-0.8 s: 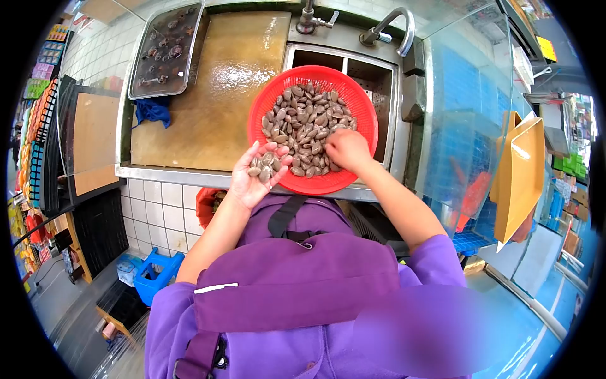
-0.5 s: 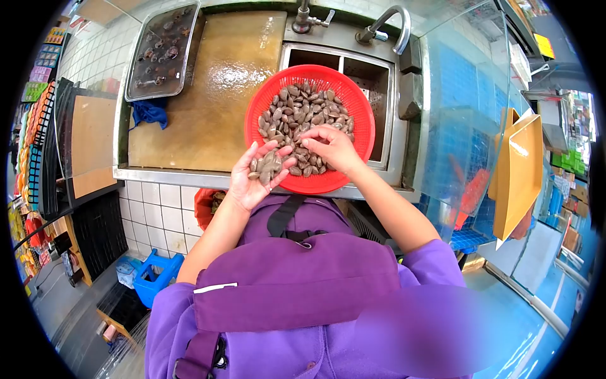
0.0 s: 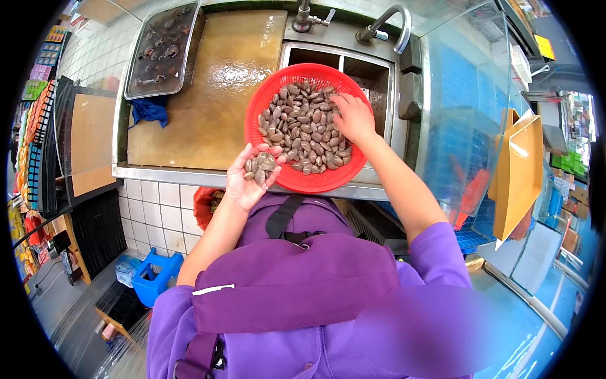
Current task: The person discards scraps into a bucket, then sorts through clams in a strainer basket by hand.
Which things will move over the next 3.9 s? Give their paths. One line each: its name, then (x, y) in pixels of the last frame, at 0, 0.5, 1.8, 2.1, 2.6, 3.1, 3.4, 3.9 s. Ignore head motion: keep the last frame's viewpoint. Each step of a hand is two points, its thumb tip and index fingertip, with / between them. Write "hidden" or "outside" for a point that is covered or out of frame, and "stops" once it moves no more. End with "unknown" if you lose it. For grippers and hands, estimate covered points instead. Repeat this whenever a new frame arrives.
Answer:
left hand: (247, 145)/(264, 147) (247, 145)/(262, 146) (180, 217)/(185, 216) (249, 156)/(241, 144) (255, 148)/(242, 137) (255, 146)/(245, 129) stops
right hand: (333, 117)/(331, 102) (321, 150)/(309, 141) (316, 130)/(309, 116) (285, 130)/(279, 117) (337, 121)/(330, 111) (306, 154)/(303, 129) (320, 118)/(332, 103) (310, 164)/(300, 146)

